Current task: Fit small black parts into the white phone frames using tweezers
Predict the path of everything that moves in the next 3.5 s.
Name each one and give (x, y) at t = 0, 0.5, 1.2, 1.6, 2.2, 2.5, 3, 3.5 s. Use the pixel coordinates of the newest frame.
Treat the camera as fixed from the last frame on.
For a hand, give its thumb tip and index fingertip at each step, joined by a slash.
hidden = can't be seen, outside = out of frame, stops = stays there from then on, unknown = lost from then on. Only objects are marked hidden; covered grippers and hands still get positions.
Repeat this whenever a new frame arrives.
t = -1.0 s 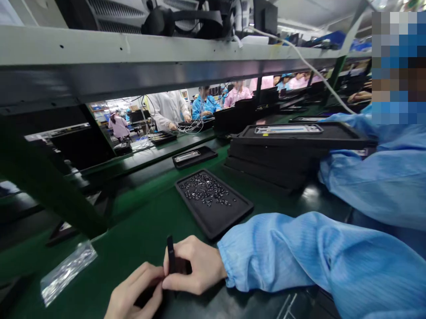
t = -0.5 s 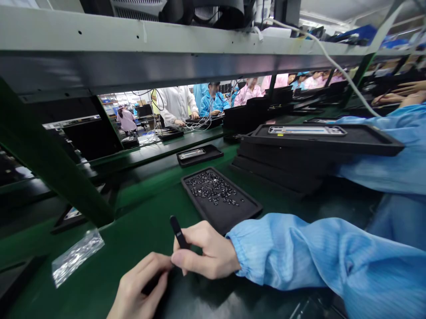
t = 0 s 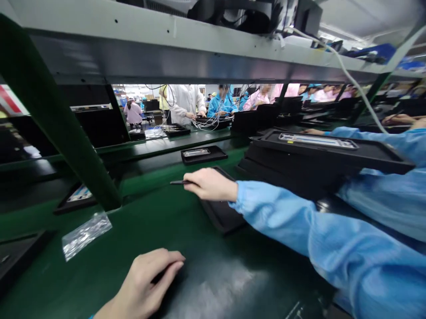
black tweezers: (182, 183) hidden hidden (179, 204) (263, 275) (230, 186) (222, 192) (215, 191)
black tray with white phone frame: (203, 154) (201, 155) (180, 161) (164, 189) (188, 281) (191, 281) (198, 275) (197, 274)
left hand: (177, 262)/(184, 261) (184, 276)/(191, 283) (184, 274)/(190, 281) (180, 275)/(188, 278) (146, 214)/(149, 208) (153, 214)/(156, 212) (158, 213)/(162, 211) (157, 213)/(159, 208)
right hand: (183, 190)/(185, 187) (184, 164)/(186, 160) (163, 173)/(165, 169) (176, 207)/(174, 204) (254, 275)/(240, 284) (225, 193)/(224, 191) (217, 196)/(218, 197) (216, 196)/(219, 194)

